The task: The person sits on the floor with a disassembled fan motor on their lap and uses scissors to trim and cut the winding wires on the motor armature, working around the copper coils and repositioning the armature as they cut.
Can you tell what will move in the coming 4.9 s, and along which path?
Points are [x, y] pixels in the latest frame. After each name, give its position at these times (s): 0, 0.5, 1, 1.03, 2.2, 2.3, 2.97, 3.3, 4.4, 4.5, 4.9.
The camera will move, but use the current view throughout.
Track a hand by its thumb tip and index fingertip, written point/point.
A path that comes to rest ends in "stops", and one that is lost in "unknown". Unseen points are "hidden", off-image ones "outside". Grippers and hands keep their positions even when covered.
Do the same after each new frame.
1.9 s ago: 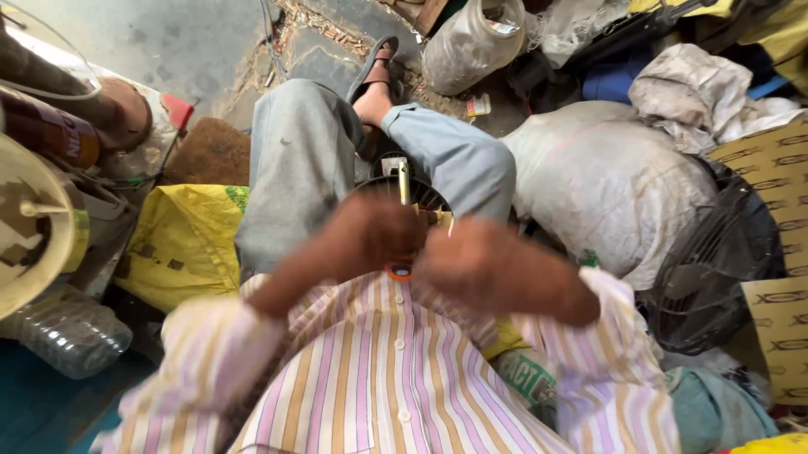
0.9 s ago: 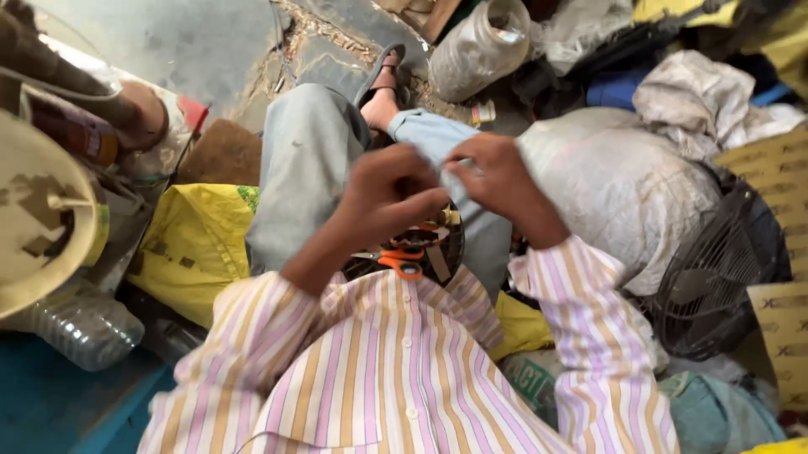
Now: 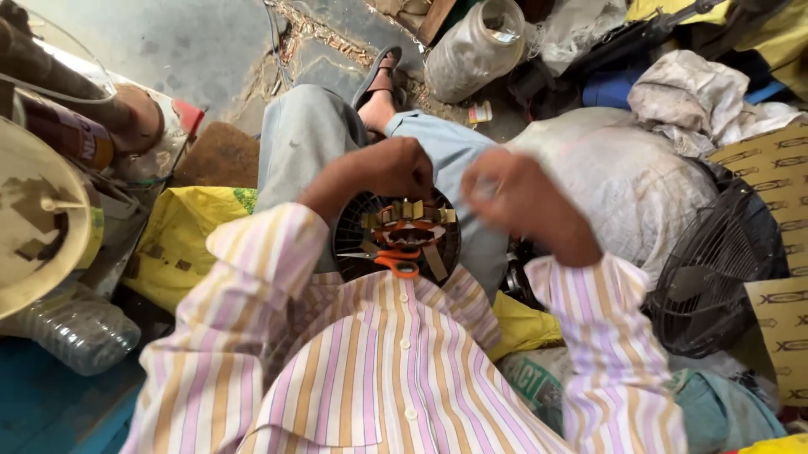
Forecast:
thin copper winding wire: [465, 193] [425, 170] [462, 214] [468, 190] [437, 211] [431, 237] [423, 228] [418, 223] [438, 200] [438, 205] [460, 236]
left hand: [425, 200]/[419, 190] [416, 220]/[407, 220] [421, 234]/[426, 227] [424, 255]/[429, 247] [431, 193]/[423, 183] [428, 198]/[422, 191] [422, 189]/[421, 178] [408, 259]/[413, 248] [421, 183]/[419, 175] [421, 188]/[421, 179] [411, 233]/[421, 231]
right hand: [464, 193]/[468, 188] [430, 172]/[425, 166] [438, 266]/[443, 266] [438, 240]/[442, 240] [457, 234]/[454, 230] [440, 279]/[439, 279] [433, 293]/[434, 295] [431, 217]/[427, 209] [448, 214]/[453, 208] [445, 225]/[448, 217] [437, 276]/[432, 272]

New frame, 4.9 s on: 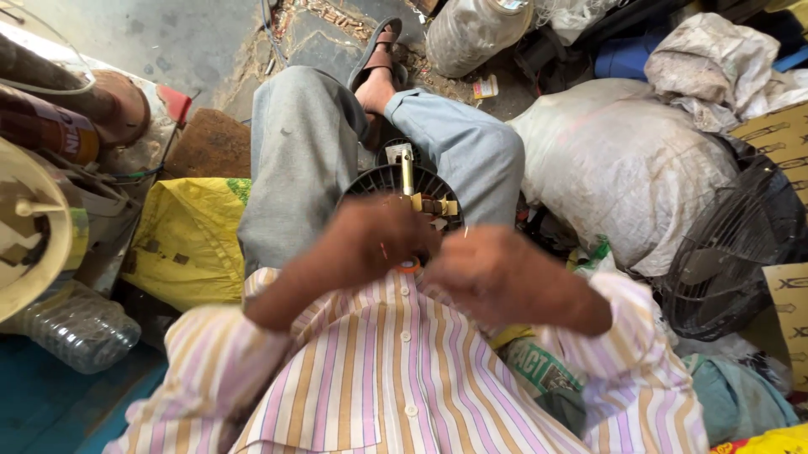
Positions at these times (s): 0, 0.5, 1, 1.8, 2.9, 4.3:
thin copper winding wire: [462, 233] [453, 181] [427, 179] [434, 150] [459, 202] [410, 172]
left hand: [410, 231]/[420, 229] [425, 177]/[410, 167] [420, 227]/[410, 226] [422, 178]/[404, 178] [415, 238]/[426, 226] [406, 234]/[401, 230]
right hand: [438, 276]/[433, 272] [447, 179]/[456, 175] [432, 173]/[434, 165] [434, 156]/[441, 149] [430, 262]/[439, 259] [413, 167]/[421, 160]

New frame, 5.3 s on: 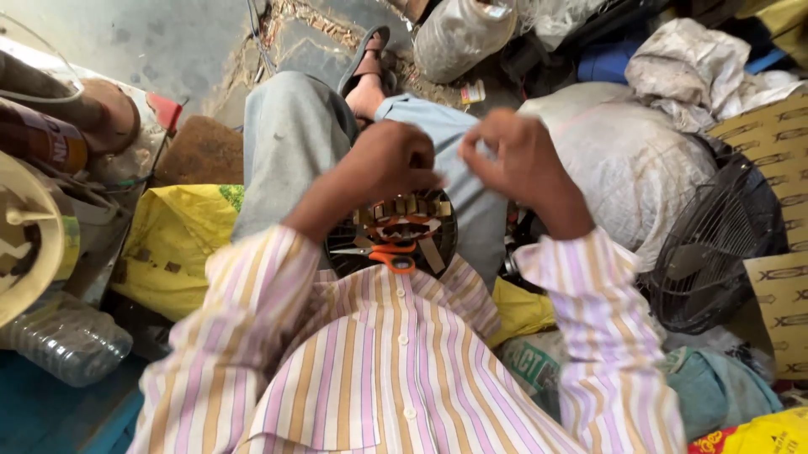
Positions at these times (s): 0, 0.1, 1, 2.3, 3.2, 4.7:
thin copper winding wire: [460, 159] [429, 198] [463, 181] [461, 228] hidden hidden
left hand: [432, 171]/[416, 159] [422, 176]/[416, 163] [411, 233]/[413, 233] [414, 200]/[419, 191] [436, 188]/[409, 180] [410, 177]/[410, 171]
right hand: [451, 160]/[459, 155] [446, 220]/[452, 216] [431, 234]/[429, 233] [445, 270]/[446, 267] [520, 97]/[521, 98] [438, 274]/[438, 265]

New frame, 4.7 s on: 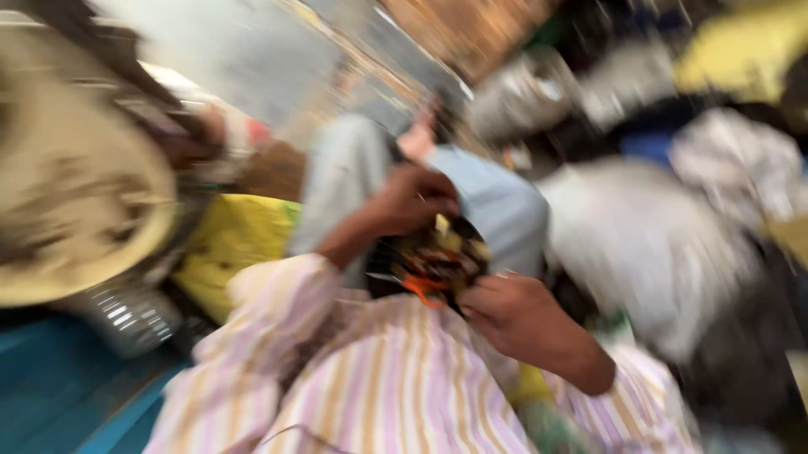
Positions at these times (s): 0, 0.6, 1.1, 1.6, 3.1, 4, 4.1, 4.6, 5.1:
thin copper winding wire: hidden [463, 208] [465, 266] hidden hidden [439, 222] [443, 221] [474, 238] [461, 227]
left hand: [450, 218]/[451, 212] [458, 252]/[453, 252] [455, 235]/[460, 230] [481, 232]/[473, 222] [454, 221]/[455, 214] [425, 263]/[416, 261] [431, 244]/[424, 236] [459, 229]/[453, 224] [457, 203]/[455, 197]
right hand: [467, 309]/[468, 302] [473, 206]/[471, 204] [471, 313]/[465, 307] [505, 226]/[512, 223] [482, 275]/[476, 277] [450, 213]/[450, 208] [454, 215]/[454, 212] [487, 248]/[488, 238] [479, 290]/[473, 281]

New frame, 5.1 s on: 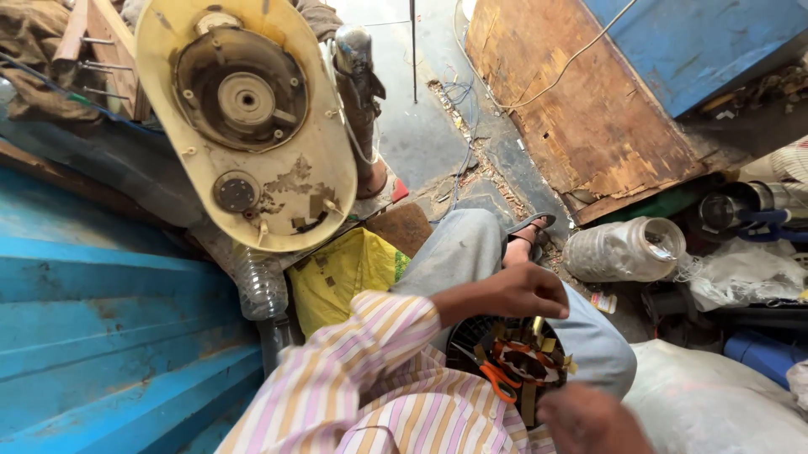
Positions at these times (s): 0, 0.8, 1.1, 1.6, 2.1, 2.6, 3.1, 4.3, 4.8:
thin copper winding wire: [553, 347] [541, 321] [534, 326] [539, 330] [557, 350] [563, 344] [569, 337] [599, 397] [562, 372]
left hand: [561, 325]/[560, 319] [519, 362]/[516, 353] [528, 362]/[534, 353] [541, 356]/[546, 342] [542, 331]/[540, 328] [522, 410]/[530, 409] [560, 363]/[552, 358] [554, 385]/[557, 375] [570, 350]/[569, 339]
right hand: [549, 415]/[547, 403] [547, 320]/[549, 318] [535, 323]/[539, 323] [541, 326]/[545, 322] [565, 370]/[567, 360] [560, 418]/[553, 409] [567, 337]/[569, 334] [552, 414]/[554, 415] [570, 412]/[576, 411]

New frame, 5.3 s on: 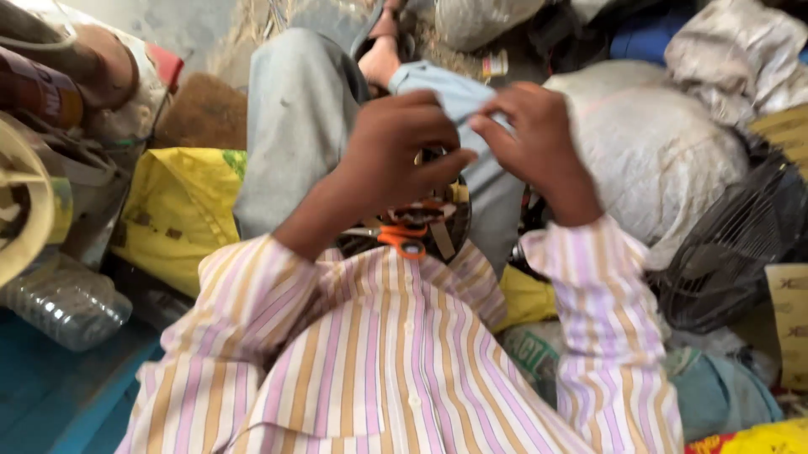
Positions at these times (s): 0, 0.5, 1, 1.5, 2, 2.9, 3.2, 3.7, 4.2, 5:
thin copper winding wire: [470, 122] [421, 156] [475, 198] [445, 196] [465, 122] [442, 222] [424, 156] [476, 198] [441, 195] [448, 185]
left hand: [449, 159]/[433, 150] [430, 228]/[414, 219] [427, 220]/[429, 209] [437, 165]/[435, 153] [440, 164]/[427, 151] [428, 181]/[431, 170] [417, 206]/[406, 205] [428, 220]/[431, 213] [433, 159]/[427, 148] [433, 255]/[441, 242]
right hand: [466, 136]/[474, 129] [429, 150]/[430, 142] [442, 246]/[448, 249] [470, 233]/[463, 236] [457, 143]/[463, 136] [455, 265]/[445, 270] [433, 143]/[434, 138] [445, 250]/[447, 250] [462, 227]/[462, 222] [477, 194]/[458, 184]

